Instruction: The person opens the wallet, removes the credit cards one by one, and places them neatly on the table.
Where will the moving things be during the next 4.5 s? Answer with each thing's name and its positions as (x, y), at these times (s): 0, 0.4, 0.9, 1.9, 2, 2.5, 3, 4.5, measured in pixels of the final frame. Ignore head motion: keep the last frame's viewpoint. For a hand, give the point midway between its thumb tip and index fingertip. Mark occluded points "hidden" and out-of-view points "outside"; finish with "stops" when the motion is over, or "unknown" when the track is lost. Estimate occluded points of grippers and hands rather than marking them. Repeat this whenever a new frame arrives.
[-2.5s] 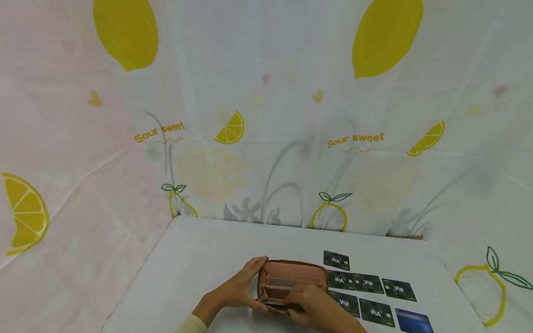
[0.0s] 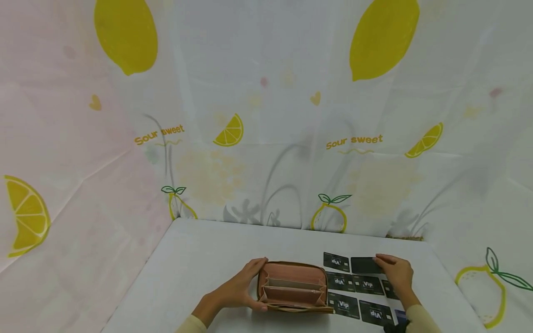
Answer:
right hand: (373, 258) (369, 261) (364, 267) (300, 304) (299, 307) (301, 311) (301, 311) (300, 317)

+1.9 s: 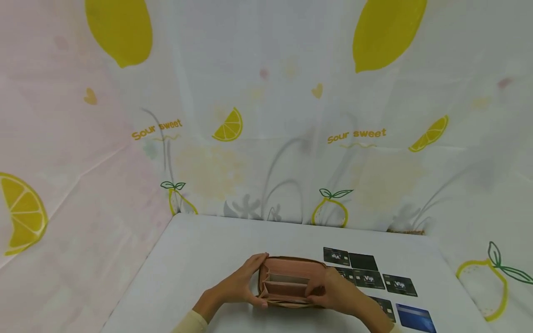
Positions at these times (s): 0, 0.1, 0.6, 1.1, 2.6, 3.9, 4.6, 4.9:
right hand: (301, 300) (300, 303) (302, 307) (302, 307) (301, 313) (311, 311) (307, 303) (307, 301)

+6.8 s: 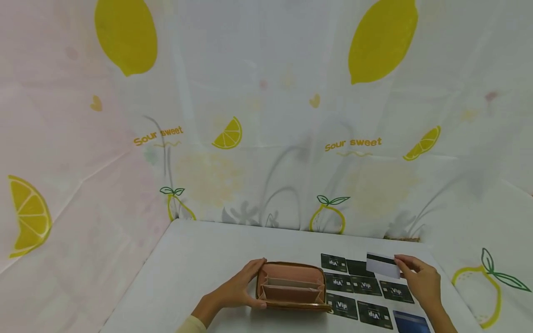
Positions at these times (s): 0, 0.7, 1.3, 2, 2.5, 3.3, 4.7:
right hand: (392, 259) (396, 264) (389, 275) (316, 279) (287, 312) (288, 308) (294, 307)

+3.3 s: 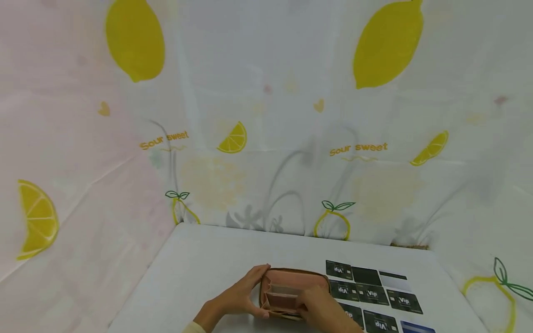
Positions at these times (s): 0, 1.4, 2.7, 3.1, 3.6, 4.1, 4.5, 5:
teal blue card: hidden hidden (306, 292) (317, 280) (350, 257) (358, 256) (353, 247) (353, 244)
right hand: (291, 315) (297, 314) (301, 289) (317, 276) (348, 254) (353, 252) (353, 243) (350, 241)

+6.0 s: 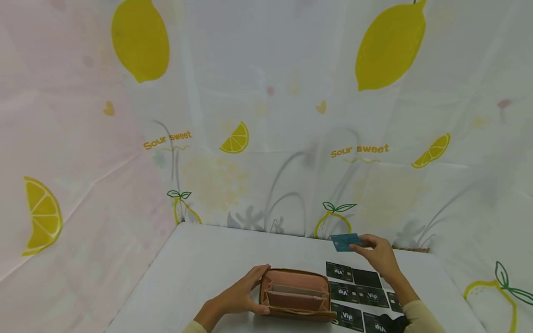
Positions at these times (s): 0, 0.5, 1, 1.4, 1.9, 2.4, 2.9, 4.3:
teal blue card: (346, 242) (356, 241) (349, 245) (350, 244) (346, 251) (347, 250) (364, 256) hidden
right hand: (347, 243) (358, 241) (352, 248) (358, 245) (354, 252) (354, 253) (371, 257) unknown

